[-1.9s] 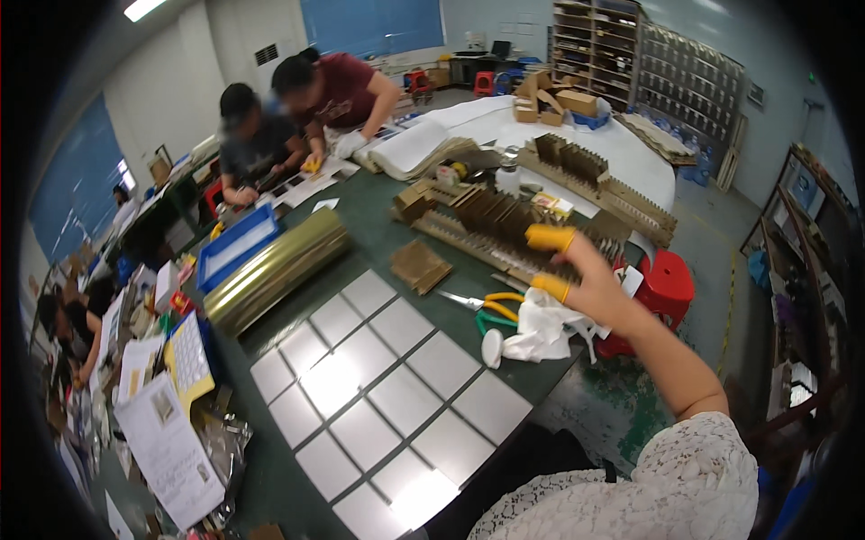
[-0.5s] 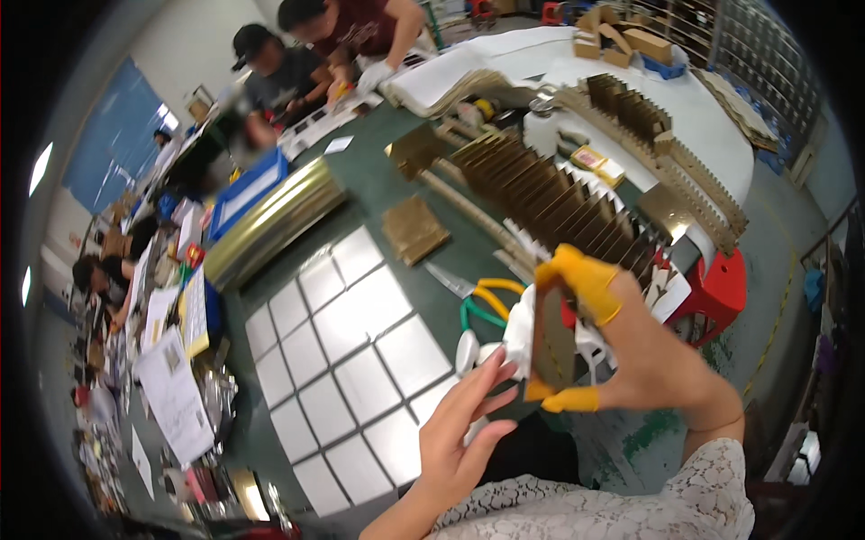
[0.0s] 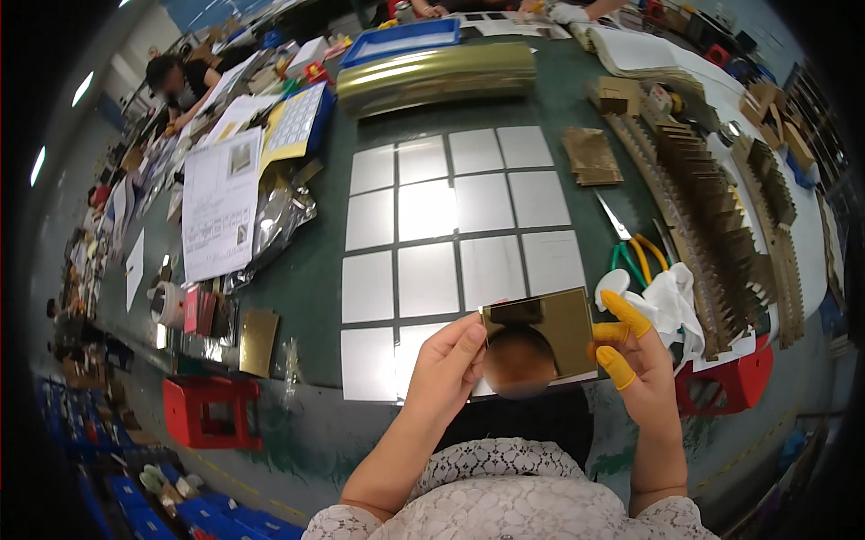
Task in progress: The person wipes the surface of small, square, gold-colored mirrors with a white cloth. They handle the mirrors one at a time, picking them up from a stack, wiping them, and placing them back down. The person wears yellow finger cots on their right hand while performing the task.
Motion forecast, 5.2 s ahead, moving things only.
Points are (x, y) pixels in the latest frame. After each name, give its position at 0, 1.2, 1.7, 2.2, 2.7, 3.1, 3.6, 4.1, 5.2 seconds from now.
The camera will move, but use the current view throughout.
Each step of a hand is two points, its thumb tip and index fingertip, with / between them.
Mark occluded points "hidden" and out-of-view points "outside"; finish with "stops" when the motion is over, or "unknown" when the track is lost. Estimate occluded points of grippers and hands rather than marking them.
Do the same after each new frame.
small gold mirror: (538, 339) (521, 344) (517, 327) (532, 323) (643, 90) (658, 114) hidden hidden hidden
left hand: (474, 326)/(500, 309) (459, 325)/(481, 310) (458, 314)/(477, 298) (498, 350)/(497, 319) (443, 323)/(447, 295) (411, 313)/(418, 297) (420, 314)/(425, 298) (455, 276)/(453, 261) (587, 393)/(591, 338)
right hand: (600, 358)/(608, 301) (580, 360)/(584, 309) (580, 334)/(588, 280) (519, 369)/(557, 267) (613, 105)/(642, 54) (650, 130)/(674, 104) (669, 124)/(695, 95) (774, 223)/(806, 218) (595, 395)/(645, 280)

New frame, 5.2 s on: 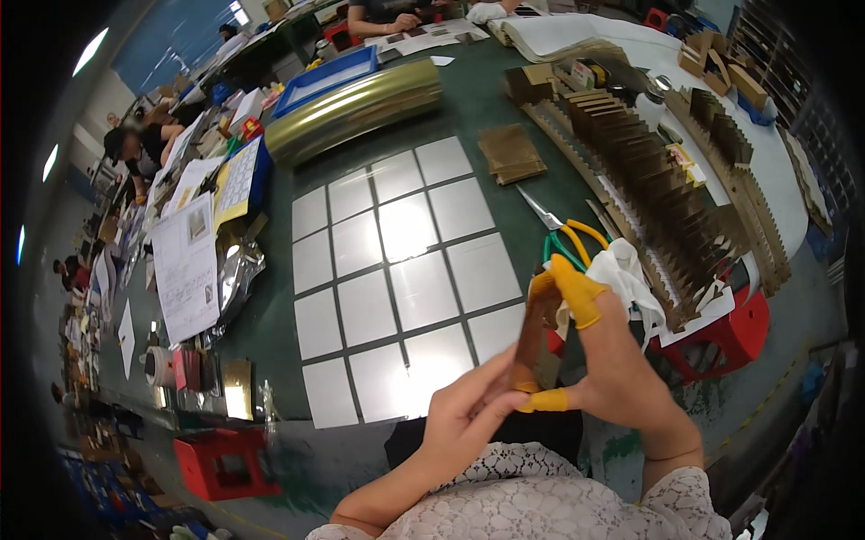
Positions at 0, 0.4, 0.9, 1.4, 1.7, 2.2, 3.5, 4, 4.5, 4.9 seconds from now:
small gold mirror: (538, 333) (436, 361) (426, 357) (435, 364) (433, 368) (428, 365) (426, 371) (434, 370) (436, 370) (428, 375)
left hand: (519, 397)/(514, 342) (381, 368)/(405, 348) (372, 362)/(394, 344) (372, 371)/(393, 353) (373, 372)/(394, 354) (370, 368)/(392, 351) (373, 372)/(391, 356) (379, 371)/(399, 357) (367, 368)/(385, 340) (434, 437)/(363, 335)
right hand: (529, 398)/(558, 274) (503, 369)/(500, 304) (496, 360)/(490, 303) (501, 365)/(500, 304) (500, 368)/(504, 304) (493, 370)/(493, 305) (492, 363)/(482, 312) (490, 361)/(486, 310) (490, 361)/(490, 305) (486, 368)/(485, 311)

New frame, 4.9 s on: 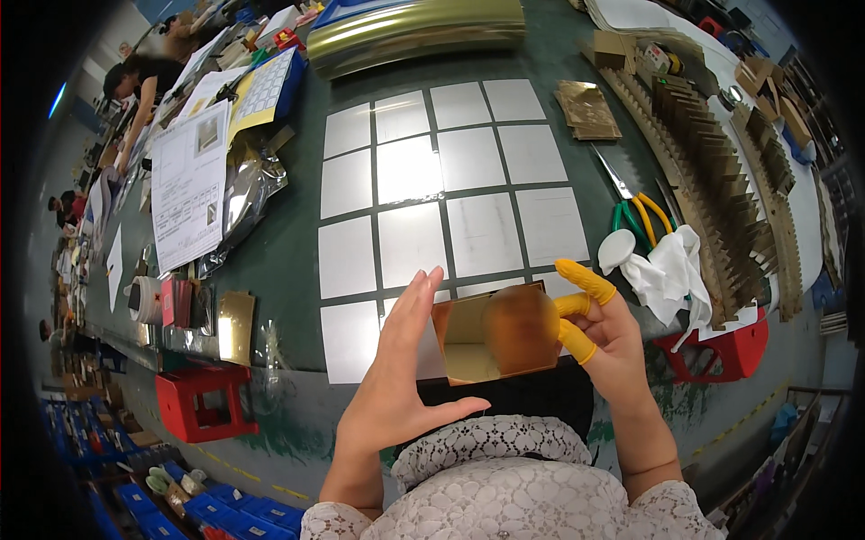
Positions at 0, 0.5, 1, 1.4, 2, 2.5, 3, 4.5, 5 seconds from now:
small gold mirror: (495, 333) (501, 337) (505, 334) (506, 334) (496, 374) (487, 278) (619, 46) (612, 53) (612, 53)
left hand: (484, 406)/(431, 276) (469, 396)/(439, 284) (469, 388)/(443, 279) (470, 386)/(443, 281) (496, 420)/(471, 302) (465, 335)/(432, 215) (578, 66)/(617, 23) (419, 143)/(416, 67) (381, 196)/(342, 124)
right hand: (558, 332)/(563, 268) (561, 324)/(560, 267) (560, 322)/(554, 270) (565, 326)/(557, 275) (549, 381)/(536, 314) (589, 331)/(596, 277) (590, 331)/(605, 314) (776, 195)/(797, 188) unknown

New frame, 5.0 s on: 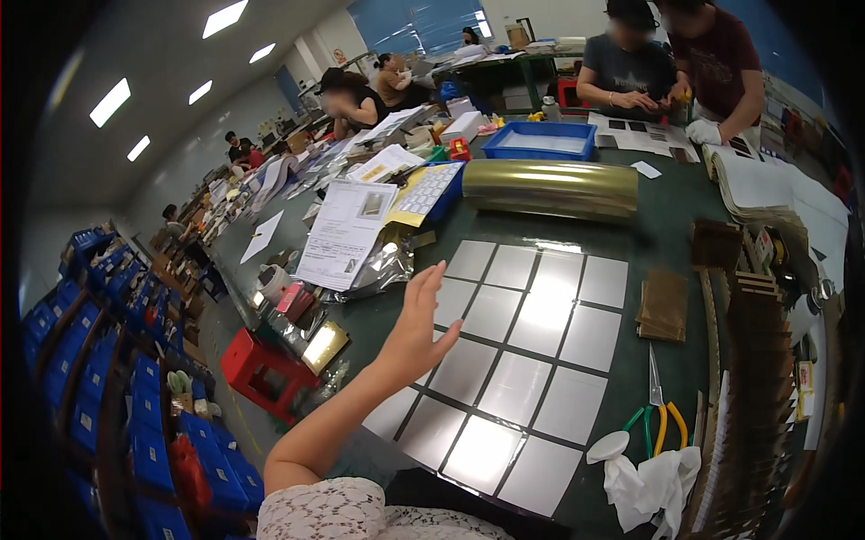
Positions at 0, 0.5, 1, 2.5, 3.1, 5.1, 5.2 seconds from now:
small gold mirror: hidden hidden (500, 442) (482, 439) (485, 439) (494, 453) (494, 452)
white cloth: (654, 487) (654, 487) (654, 487) (654, 487) (654, 487) (629, 519) (613, 521)
left hand: (456, 325)/(445, 265) (569, 511)/(609, 467) (457, 437)/(486, 427) (442, 408)/(467, 406) (441, 410)/(465, 407) (463, 481)/(468, 398) (464, 481)/(471, 400)

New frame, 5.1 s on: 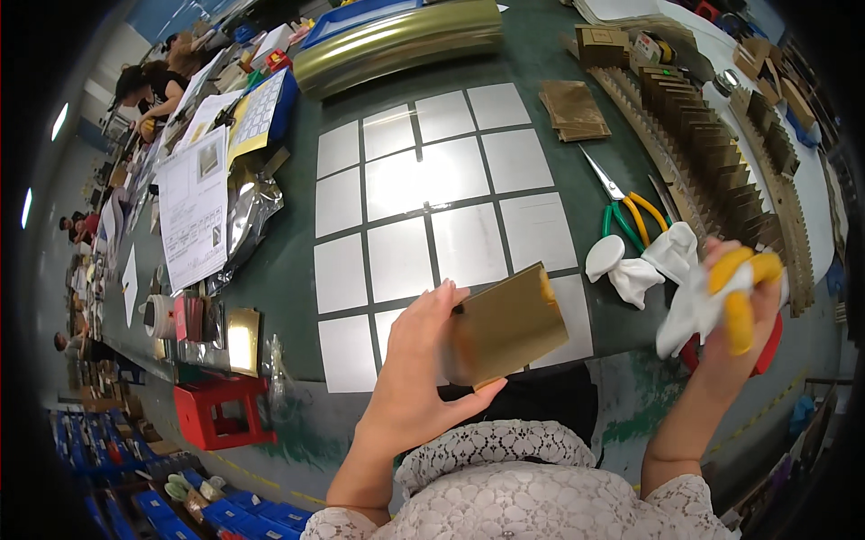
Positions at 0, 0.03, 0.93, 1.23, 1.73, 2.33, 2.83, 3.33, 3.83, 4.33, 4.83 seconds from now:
small gold mirror: (508, 325) (507, 325) (517, 331) (518, 334) (515, 337) (518, 347) (519, 324) (516, 276) (514, 260) (520, 279) (490, 328)
white cloth: (697, 308) (691, 316) (524, 329) (526, 328) (529, 345) (545, 307) (702, 280) (796, 144) (716, 77) (706, 65) (537, 318)
left hand: (490, 379)/(444, 279) (491, 378)/(449, 279) (497, 383)/(467, 290) (499, 385)/(471, 294) (498, 388)/(467, 294) (506, 393)/(476, 293) (502, 383)/(430, 259) (508, 336)/(420, 214) (511, 318)/(428, 211) (512, 343)/(426, 218) (488, 385)/(405, 266)
right hand: (722, 288)/(734, 261) (701, 303)/(722, 269) (538, 369)/(526, 347) (539, 369)/(527, 347) (541, 381)/(528, 364) (568, 352)/(559, 327) (698, 299)/(700, 268) (796, 158)/(791, 140) (730, 94)/(721, 86) (731, 86)/(715, 63) (547, 366)/(530, 354)

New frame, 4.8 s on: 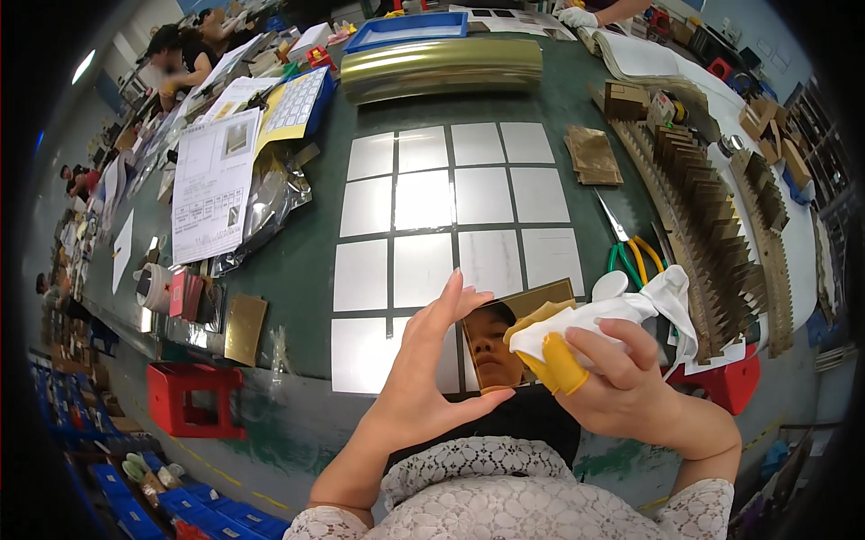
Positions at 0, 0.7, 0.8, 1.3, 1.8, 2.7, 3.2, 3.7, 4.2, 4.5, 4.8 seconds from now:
small gold mirror: (519, 336) (528, 343) (529, 345) (530, 346) (517, 336) (508, 330) (508, 329) (502, 323) (497, 319) (493, 316) (488, 313)
white cloth: (568, 328) (563, 333) (562, 314) (540, 334) (552, 329) (663, 294) stops
left hand: (505, 392)/(456, 270) (512, 397)/(468, 278) (513, 399)/(473, 282) (513, 398)/(475, 280) (502, 388)/(461, 272) (491, 384)/(439, 260) (491, 384)/(440, 265) (486, 375)/(434, 258) unknown
right hand: (562, 376)/(551, 363) (564, 377)/(554, 360) (567, 364)/(560, 348) (545, 387)/(532, 369) (561, 376)/(552, 364) (670, 313)/(673, 285) (673, 309)/(677, 283) (671, 306)/(686, 275) (648, 324)/(658, 310) (621, 343)/(622, 327) (596, 333)/(578, 313)

